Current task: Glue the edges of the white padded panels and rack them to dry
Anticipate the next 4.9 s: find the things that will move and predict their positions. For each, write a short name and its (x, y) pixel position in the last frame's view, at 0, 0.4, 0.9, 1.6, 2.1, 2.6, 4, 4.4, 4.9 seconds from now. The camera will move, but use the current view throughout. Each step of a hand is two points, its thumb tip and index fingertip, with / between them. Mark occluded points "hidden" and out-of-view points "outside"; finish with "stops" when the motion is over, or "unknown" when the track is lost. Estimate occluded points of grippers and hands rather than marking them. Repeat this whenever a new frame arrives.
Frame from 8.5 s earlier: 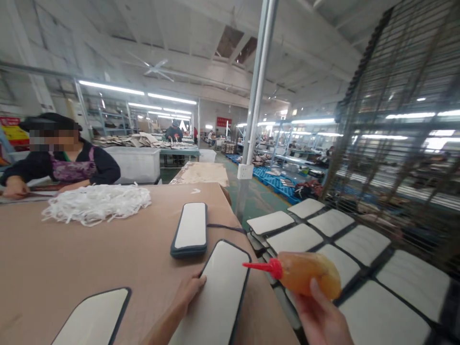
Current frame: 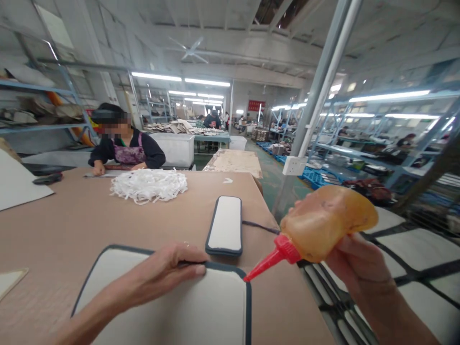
amber glue bottle with red nozzle: (325, 223) (305, 244) (371, 312) (380, 296) (352, 267) (337, 274) (342, 285) (339, 274) (329, 275)
white padded panel with dark trim: (176, 309) (150, 330) outside outside (165, 335) (161, 329) (177, 296) (191, 280) (196, 282)
left hand: (206, 269)/(205, 280) (195, 293)/(181, 302) outside (217, 324)/(195, 334) (205, 269)/(192, 286) (205, 257)/(188, 271) (194, 236)/(194, 246) (194, 234)/(198, 240) (197, 235)/(200, 242)
right hand: (333, 231)/(321, 205) (319, 254)/(299, 203) unknown

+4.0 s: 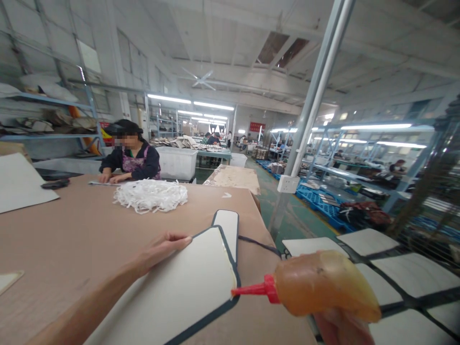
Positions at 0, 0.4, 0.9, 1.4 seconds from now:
amber glue bottle with red nozzle: (320, 285) (317, 274) (308, 275) (302, 279)
white padded panel with dark trim: (176, 295) (189, 282) (194, 285) (188, 295)
right hand: (320, 298)/(320, 269) (316, 286)/(324, 267) (309, 284)/(315, 259) (301, 290)/(308, 264)

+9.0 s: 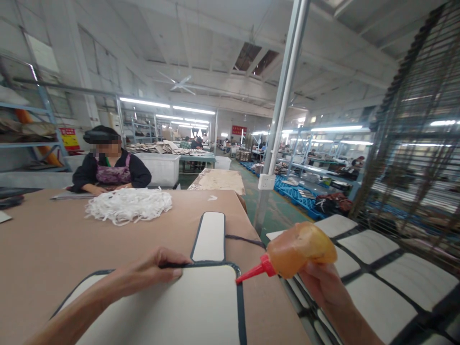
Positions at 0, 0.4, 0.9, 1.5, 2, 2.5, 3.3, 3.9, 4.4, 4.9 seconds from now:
amber glue bottle with red nozzle: (297, 251) (297, 256) (303, 268) (303, 275) (301, 268) (290, 260) (276, 266) (268, 280) (262, 296) (278, 265)
white padded panel with dark trim: (172, 311) (164, 318) (158, 324) (152, 321) (166, 300) (183, 293) (180, 297) (176, 301) (181, 290) (174, 282)
left hand: (183, 275)/(193, 271) (183, 270)/(195, 271) (180, 266)/(192, 266) (176, 260)/(186, 261) (172, 255)/(182, 248) (182, 256)/(188, 250) (182, 252)/(188, 250) (184, 245)/(187, 244) (183, 238)/(184, 237) (179, 238)/(178, 238)
right hand: (305, 258)/(305, 236) (303, 264)/(305, 234) (300, 277)/(298, 247) (312, 274)/(304, 238) (299, 279)/(308, 244) (289, 269)/(299, 246) (275, 277)/(283, 248) (268, 291)/(275, 258) (263, 310)/(266, 273) unknown

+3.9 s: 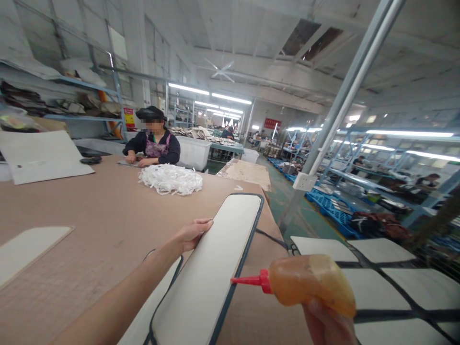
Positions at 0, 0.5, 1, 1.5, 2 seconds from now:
amber glue bottle with red nozzle: (309, 282) (299, 295) (324, 272) (350, 248) (342, 256)
white padded panel with dark trim: (210, 268) (214, 261) (209, 252) (224, 250) (227, 246)
left hand: (221, 224)/(221, 223) (219, 217)/(219, 217) (216, 216)/(214, 216) (214, 233)/(216, 231) (213, 232)/(216, 232)
right hand: (310, 293)/(319, 262) (302, 308)/(305, 274) unknown

